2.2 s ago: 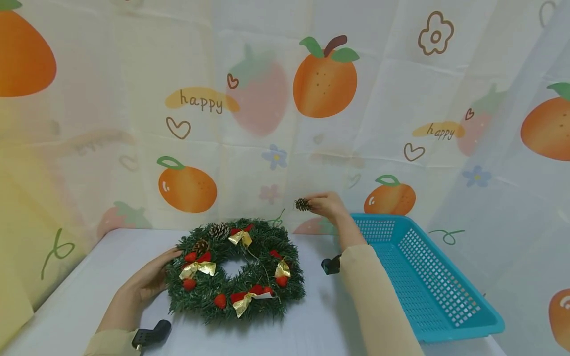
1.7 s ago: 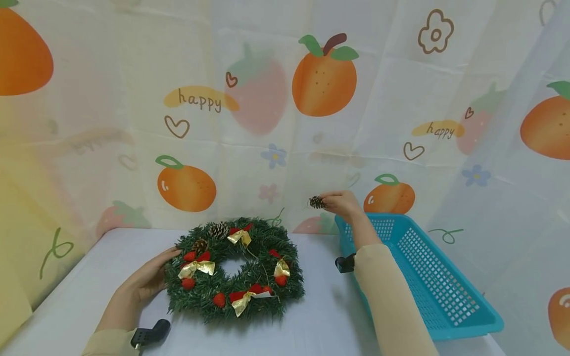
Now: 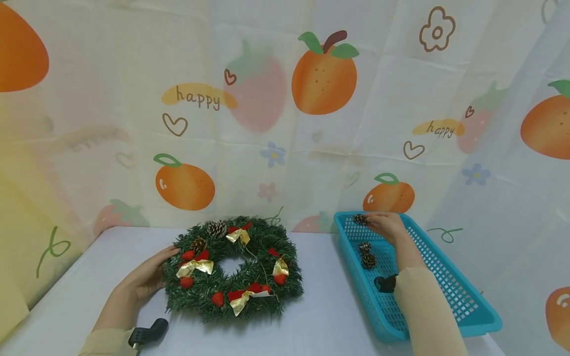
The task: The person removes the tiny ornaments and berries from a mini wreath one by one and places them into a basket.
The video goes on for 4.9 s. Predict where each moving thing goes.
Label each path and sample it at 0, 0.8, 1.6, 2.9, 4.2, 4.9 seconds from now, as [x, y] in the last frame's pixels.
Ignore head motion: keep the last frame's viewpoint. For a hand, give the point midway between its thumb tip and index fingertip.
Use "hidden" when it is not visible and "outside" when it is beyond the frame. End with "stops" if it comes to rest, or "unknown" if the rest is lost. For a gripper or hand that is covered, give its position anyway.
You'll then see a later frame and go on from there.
small dark pine cone: [361, 220] [375, 228] [382, 233] [388, 250] stops
right hand: [361, 214] [376, 223] [385, 228] [383, 215] [350, 195] [313, 197]

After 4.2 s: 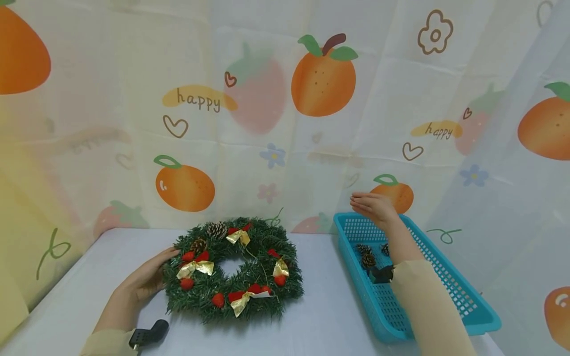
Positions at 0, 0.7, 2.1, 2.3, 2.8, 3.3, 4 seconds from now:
right hand: [350, 196] [312, 198] [253, 202] [245, 202] [226, 210] [219, 216] [216, 225]

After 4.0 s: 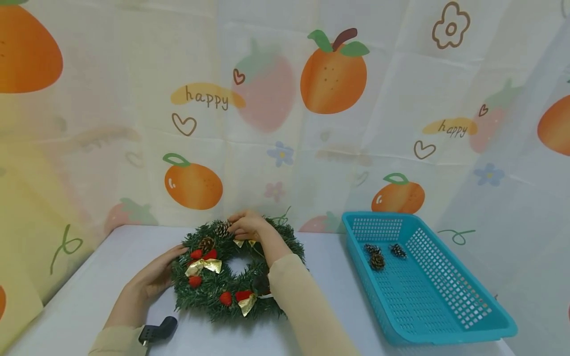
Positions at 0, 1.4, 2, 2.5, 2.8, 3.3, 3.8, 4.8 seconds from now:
white-tipped pine cone: [224, 229] [225, 229] [234, 218] [246, 212] [252, 210] [267, 206] [282, 205] [310, 203]
right hand: [223, 223] [224, 222] [232, 214] [243, 207] [250, 204] [265, 200] unknown

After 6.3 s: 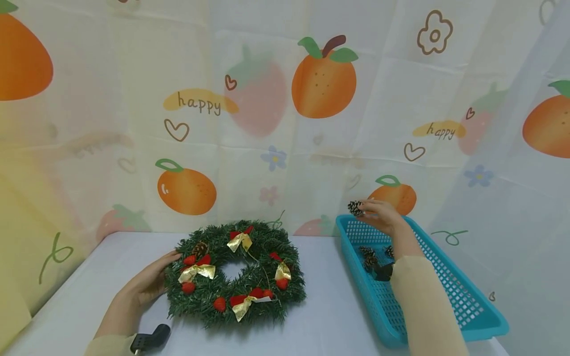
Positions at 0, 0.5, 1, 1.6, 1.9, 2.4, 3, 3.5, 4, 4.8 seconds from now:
white-tipped pine cone: [355, 209] [371, 218] [383, 232] [387, 246] [386, 247] [382, 253] stops
right hand: [353, 203] [369, 213] [381, 227] [383, 240] [381, 242] [385, 241] [384, 234] [375, 220] [371, 210] [343, 202]

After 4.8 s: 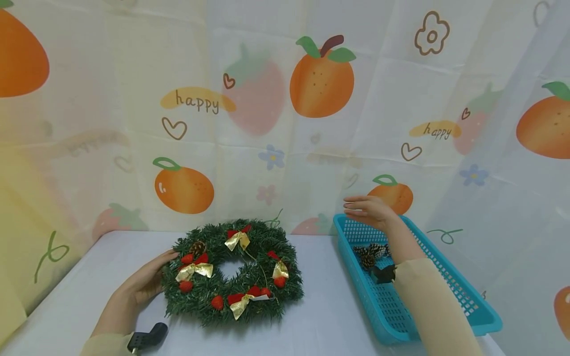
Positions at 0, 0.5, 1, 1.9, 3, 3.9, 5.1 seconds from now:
right hand: [341, 201] [322, 202] [299, 202] [244, 212] [203, 226] [191, 238] [192, 243]

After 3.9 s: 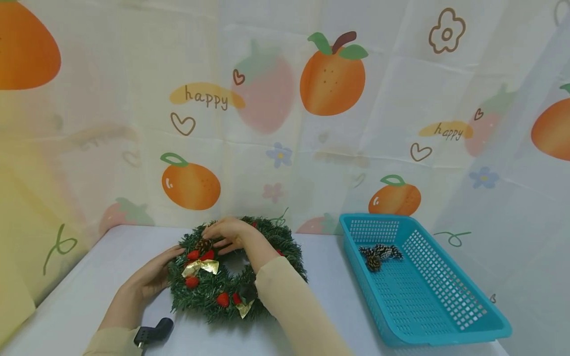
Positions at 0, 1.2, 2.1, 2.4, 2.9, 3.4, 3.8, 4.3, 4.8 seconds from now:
golden brown pine cone: [204, 245] [204, 244] [217, 233] [223, 229] [237, 223] [248, 223] [261, 220] [277, 217] [293, 216]
right hand: [198, 235] [198, 239] [211, 227] [216, 223] [230, 216] [244, 213] [256, 211] [273, 208] [289, 208]

